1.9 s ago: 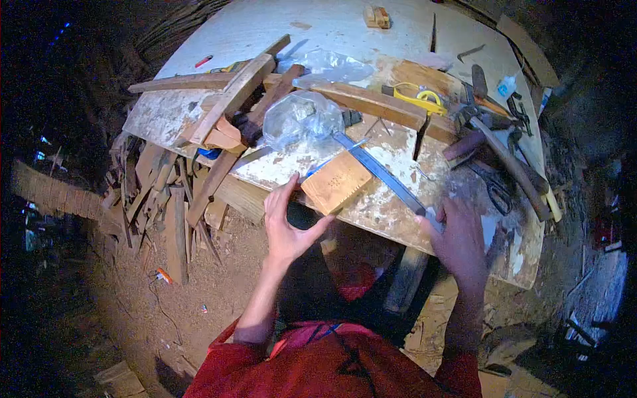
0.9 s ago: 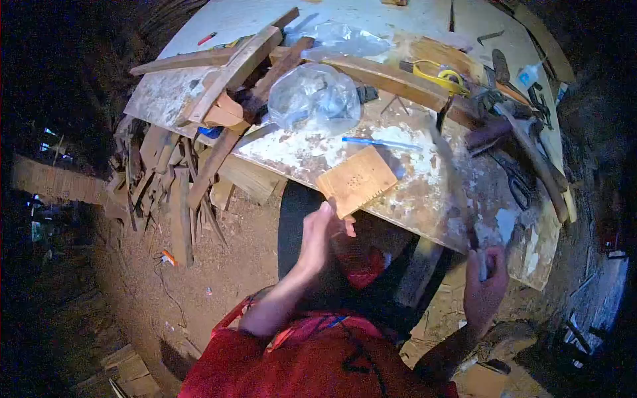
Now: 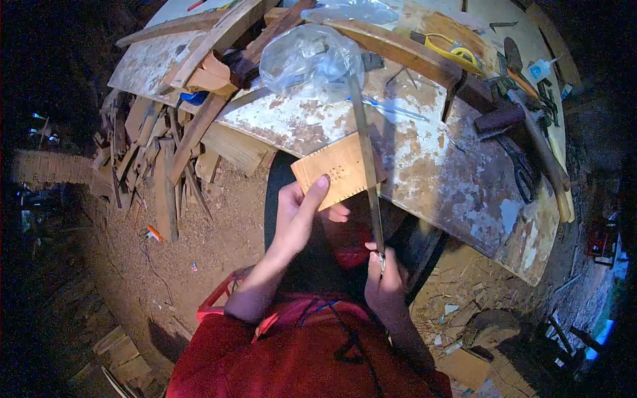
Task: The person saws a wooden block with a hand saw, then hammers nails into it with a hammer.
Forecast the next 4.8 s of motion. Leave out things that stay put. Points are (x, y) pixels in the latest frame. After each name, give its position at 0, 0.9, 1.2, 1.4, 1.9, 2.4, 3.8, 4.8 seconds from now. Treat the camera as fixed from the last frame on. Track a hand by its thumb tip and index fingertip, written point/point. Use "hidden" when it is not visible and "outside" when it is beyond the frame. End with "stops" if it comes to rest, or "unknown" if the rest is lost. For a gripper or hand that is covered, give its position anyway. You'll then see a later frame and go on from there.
small notched wooden block: (339, 170) (306, 174) (303, 174) (305, 174) (303, 173) stops
hand saw with long thin blade: (368, 167) (357, 183) (360, 177) (364, 179) (371, 169) (377, 189) (383, 140) (386, 152)
left hand: (324, 180)/(337, 186) (321, 168)/(330, 172) (321, 169)/(329, 173) (322, 169)/(329, 171) (323, 168)/(330, 174) (324, 166)/(330, 166) (325, 173)/(331, 172) (326, 172)/(330, 172)
right hand: (375, 255)/(370, 246) (356, 250)/(357, 244) (355, 248)/(355, 245) (356, 247)/(356, 244) (350, 240)/(349, 239) (348, 236)/(348, 235) (341, 219)/(340, 225) (342, 220)/(343, 219)

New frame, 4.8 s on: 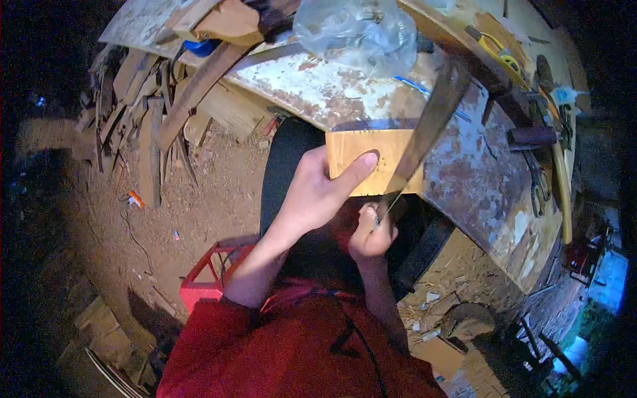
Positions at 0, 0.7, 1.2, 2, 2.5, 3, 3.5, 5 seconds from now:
hand saw with long thin blade: (420, 142) (366, 154) (358, 142) (383, 176) (387, 153) (386, 169) (392, 131) (432, 165)
right hand: (362, 209)/(361, 207) (362, 214)/(360, 211) (356, 217)/(357, 211) (358, 214)/(353, 215) (360, 212)/(356, 211) (356, 214)/(352, 213) (367, 210)/(360, 212) (361, 211)/(353, 219)

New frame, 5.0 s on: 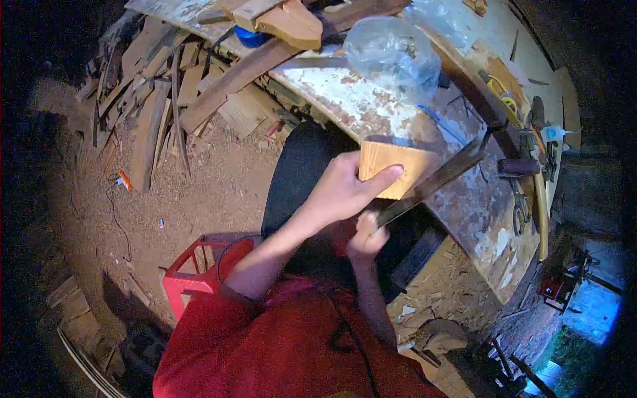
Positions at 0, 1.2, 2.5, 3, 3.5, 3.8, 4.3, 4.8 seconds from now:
hand saw with long thin blade: (435, 181) (412, 202) (359, 192) (358, 183) (380, 174) (374, 166) (356, 188) (357, 183)
left hand: (396, 173)/(393, 168) (394, 177)/(391, 164) (387, 176)/(375, 166) (383, 176)/(379, 168) (388, 173)/(383, 167) (392, 169)/(386, 167) (383, 173)/(376, 168) (382, 170)/(378, 166)
right hand: (371, 214)/(361, 221) (372, 218)/(365, 222) (362, 221)/(365, 216) (362, 218)/(363, 213) (365, 214)/(362, 215) (372, 213)/(369, 214) (359, 218)/(358, 216) (358, 220)/(358, 211)

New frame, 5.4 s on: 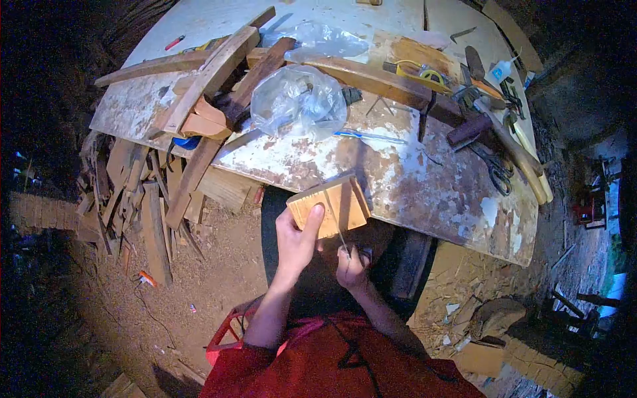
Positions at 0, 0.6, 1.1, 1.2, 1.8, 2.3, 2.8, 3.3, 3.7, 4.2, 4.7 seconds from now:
hand saw with long thin blade: (334, 217) (344, 202) (360, 197) (359, 207) (357, 191) (363, 193) (373, 215) (380, 196) (374, 219) (375, 204) (368, 205)
right hand: (343, 254)/(342, 250) (343, 251)/(343, 250) (348, 253)/(346, 258) (349, 253)/(349, 257) (343, 251)/(342, 256) (345, 247)/(346, 251) (338, 246)/(336, 252) (342, 251)/(341, 258) (346, 251)/(344, 253) (348, 255)/(347, 266) (345, 260)/(347, 275)

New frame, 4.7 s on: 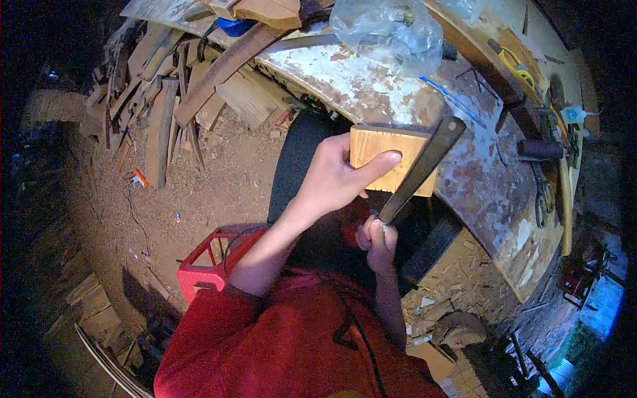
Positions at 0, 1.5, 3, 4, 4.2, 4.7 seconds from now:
small notched wooden block: (394, 161) (413, 147) (414, 151) (398, 152) stops
hand saw with long thin blade: (420, 171) (536, 138) (546, 139) (541, 205) (448, 169) (416, 179)
left hand: (394, 158)/(387, 151) (405, 178)/(371, 104) (399, 185)/(412, 148) (388, 140)/(388, 158) stops
right hand: (374, 221)/(367, 237) (439, 195)/(433, 164) (459, 190)/(430, 199) (440, 232)/(411, 238) (397, 233)/(385, 236) (382, 233)/(373, 237)

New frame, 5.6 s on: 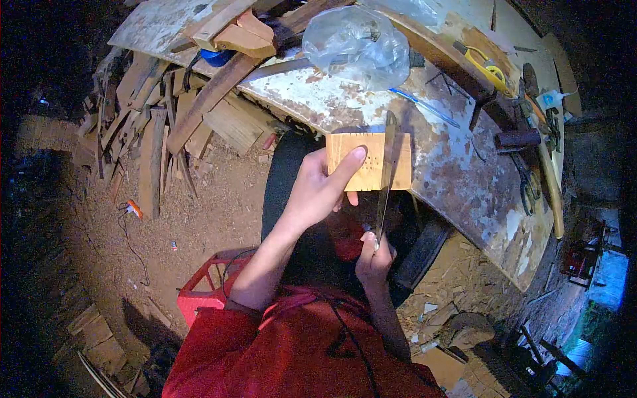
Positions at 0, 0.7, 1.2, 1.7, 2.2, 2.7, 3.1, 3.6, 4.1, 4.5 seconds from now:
hand saw with long thin blade: (387, 175) (389, 178) (390, 183) (393, 177) (384, 200) (394, 168) (379, 169) (386, 180) (393, 189) (395, 198)
right hand: (372, 236)/(368, 239) (369, 235)/(365, 237) (364, 231)/(361, 233) (363, 228)/(361, 227) (359, 223)/(361, 222) (359, 226)/(359, 221) (360, 221)/(360, 217) (353, 222)/(357, 213) (363, 215)/(357, 218) (361, 211)/(356, 215)

